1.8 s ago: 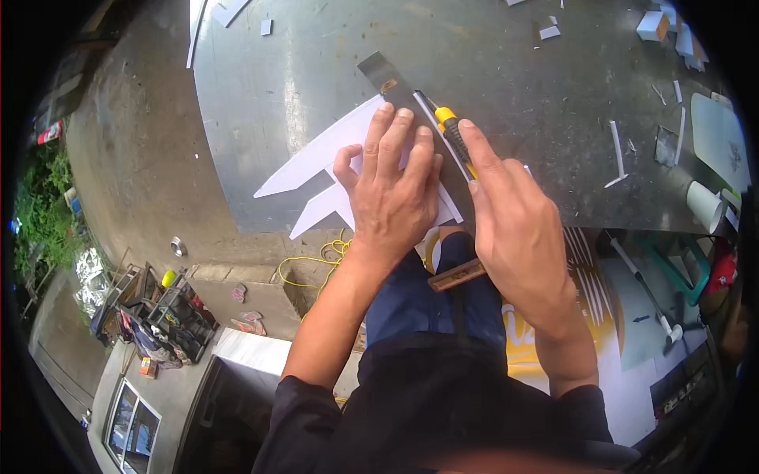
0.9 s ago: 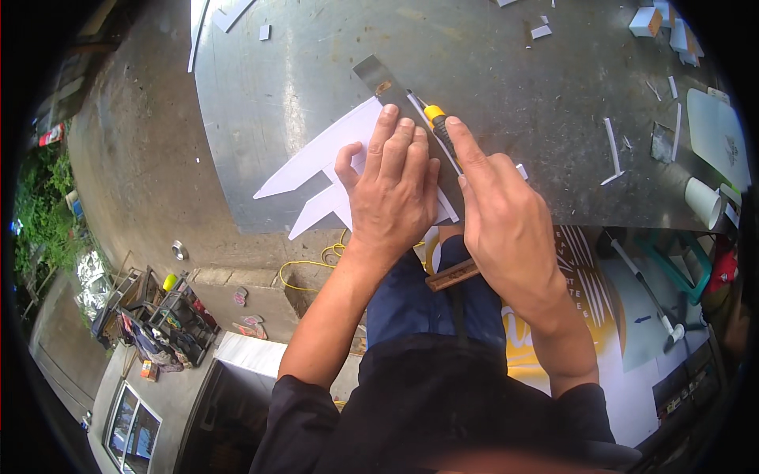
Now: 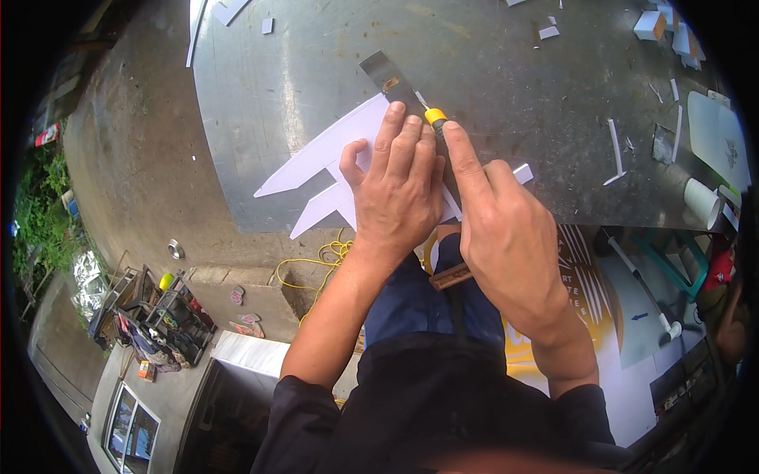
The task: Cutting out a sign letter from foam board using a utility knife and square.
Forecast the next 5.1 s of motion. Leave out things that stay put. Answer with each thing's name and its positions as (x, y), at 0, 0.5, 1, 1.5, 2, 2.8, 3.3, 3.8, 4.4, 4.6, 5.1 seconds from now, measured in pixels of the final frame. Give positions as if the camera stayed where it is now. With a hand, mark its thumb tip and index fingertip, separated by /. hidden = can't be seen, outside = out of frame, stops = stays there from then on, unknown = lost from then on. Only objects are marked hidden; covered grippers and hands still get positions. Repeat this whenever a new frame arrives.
yellow and black utility knife: (441, 130) (441, 134) (463, 168) (565, 249) (527, 290) (540, 281) stops
metal try square with wooden handle: (445, 166) (445, 168) (444, 162) (440, 161) (417, 168) stops
white foam board letter: (353, 152) (354, 150) (354, 149) (358, 154) (387, 155) (351, 149) stops
left hand: (431, 159)/(428, 130) (430, 159)/(427, 131) (430, 158)/(427, 129) (428, 159)/(422, 129) (419, 165)/(391, 129) (427, 171)/(391, 117) (428, 173)/(393, 118) stops
right hand: (474, 193)/(452, 127) (470, 207)/(452, 133) (491, 231)/(477, 167) (525, 254)/(540, 239) (471, 292)/(498, 288) (483, 288)/(511, 281) stops

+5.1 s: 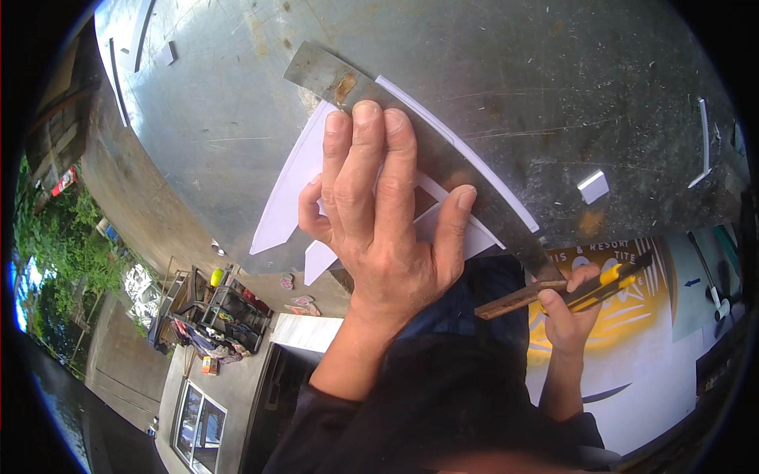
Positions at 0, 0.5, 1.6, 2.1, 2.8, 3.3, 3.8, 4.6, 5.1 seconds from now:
yellow and black utility knife: (602, 284) (606, 276) (607, 275) (606, 275) (605, 271) (607, 264) (597, 248) (630, 254) (609, 165)
metal try square with wooden handle: (442, 158) (443, 156) (445, 154) (445, 154) (445, 154) (449, 151) (464, 159) (474, 163) (485, 159)
right hand: (538, 296)/(571, 283) (542, 290)/(575, 277) (544, 290)/(578, 275) (544, 289)/(576, 276) (545, 288)/(577, 271) (545, 281)/(576, 268) (544, 267)/(569, 265) (611, 261)/(607, 255) (594, 234)/(613, 208)

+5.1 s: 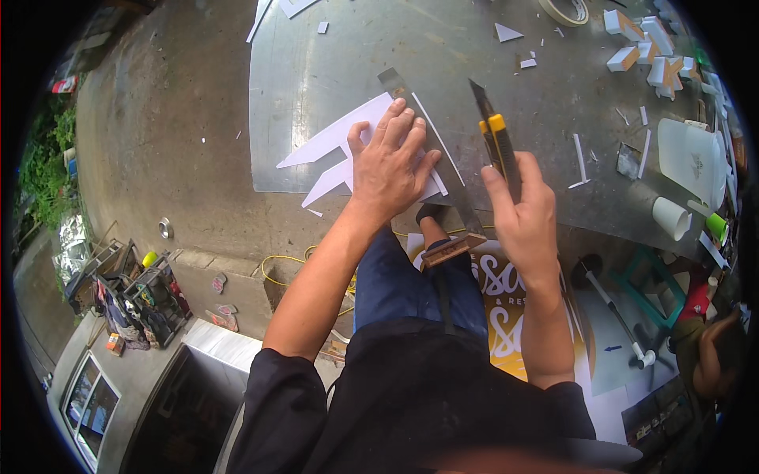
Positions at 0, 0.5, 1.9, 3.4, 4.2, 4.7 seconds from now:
yellow and black utility knife: (497, 140) (446, 113) (431, 116) (448, 147) (462, 175) (439, 111)
right hand: (490, 168)/(502, 164) (460, 145)/(459, 104) (450, 159)/(442, 114) (469, 217)/(462, 148) (471, 228)/(474, 175) (460, 150)/(450, 102)

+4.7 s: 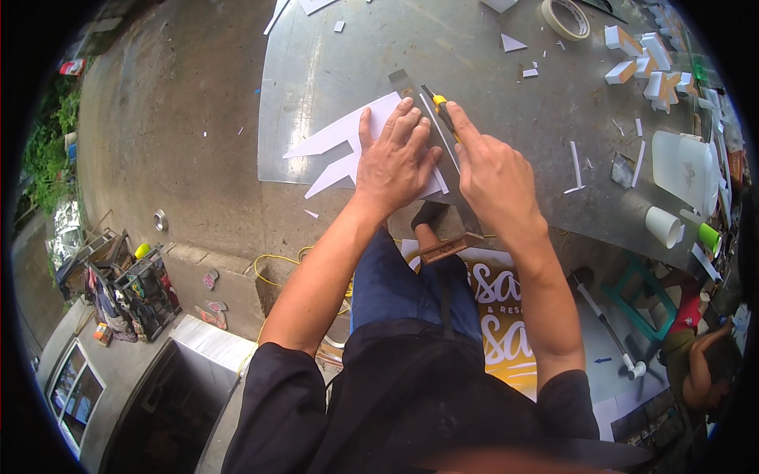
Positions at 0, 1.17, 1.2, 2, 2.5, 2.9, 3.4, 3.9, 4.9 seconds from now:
yellow and black utility knife: (445, 113) (433, 113) (434, 113) (445, 136) (460, 166) (463, 138) (431, 105) (442, 130) (440, 99)
right hand: (462, 150)/(455, 105) (455, 153)/(448, 110) (455, 154)/(448, 112) (470, 185)/(460, 135) (470, 222)/(474, 166) (482, 186)/(477, 133) (454, 150)/(446, 103) (469, 175)/(458, 129) (462, 138)/(453, 95)

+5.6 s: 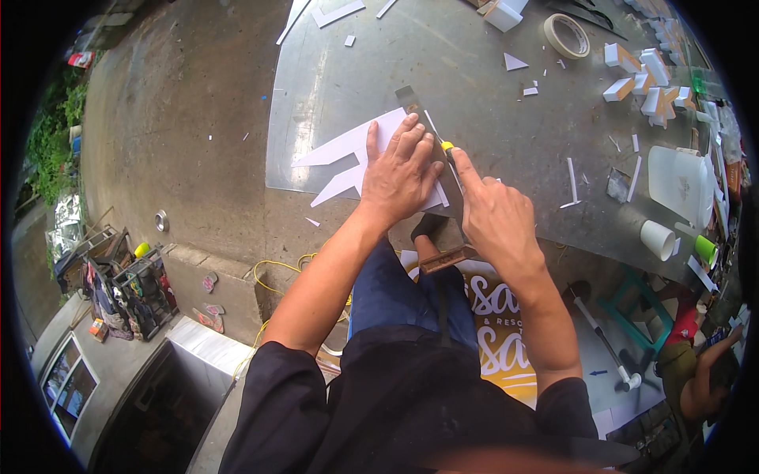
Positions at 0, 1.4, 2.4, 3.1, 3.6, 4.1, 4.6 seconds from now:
yellow and black utility knife: (449, 152) (446, 144) (436, 122) (461, 181) (435, 115) (451, 158) (460, 177)
right hand: (474, 197)/(465, 150) (470, 189)/(460, 144) (458, 164)/(450, 121) (481, 225)/(476, 180) (459, 158)/(449, 114) (475, 200)/(467, 156) (465, 236)/(477, 176)

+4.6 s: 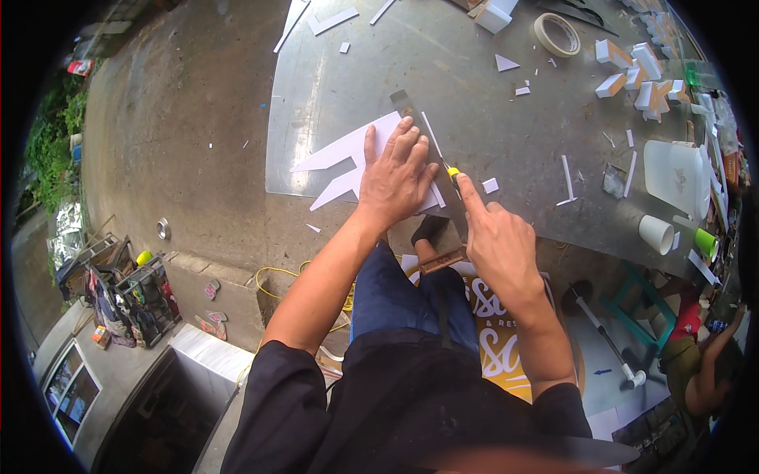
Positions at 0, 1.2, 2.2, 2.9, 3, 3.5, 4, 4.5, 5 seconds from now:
yellow and black utility knife: (455, 178) (558, 260) (514, 283) (512, 305) (514, 304) (534, 300) (542, 288) (554, 281) (559, 280)
metal try square with wooden handle: (441, 171) (535, 183) (495, 198) (521, 244) (523, 245) (543, 245) (545, 236) (552, 234) (563, 225)
white foam board letter: (362, 156) (384, 158) (380, 145) (379, 136) (376, 136) (379, 128) (396, 130) (377, 123) (385, 123)
left hand: (434, 168)/(426, 139) (422, 229)/(424, 168) (351, 203)/(374, 177) (352, 175)/(370, 151) (356, 177)/(370, 148) (395, 167)/(377, 133) (386, 150)/(368, 110) (357, 157)/(337, 120) (359, 157)/(339, 128)
right hand: (461, 236)/(472, 177) (523, 269)/(538, 264) (487, 289)/(503, 282) (483, 310)/(495, 308) (485, 310)/(498, 307) (508, 308)/(521, 305) (517, 302)/(532, 292) (531, 296)/(544, 290) (535, 292)/(547, 287)

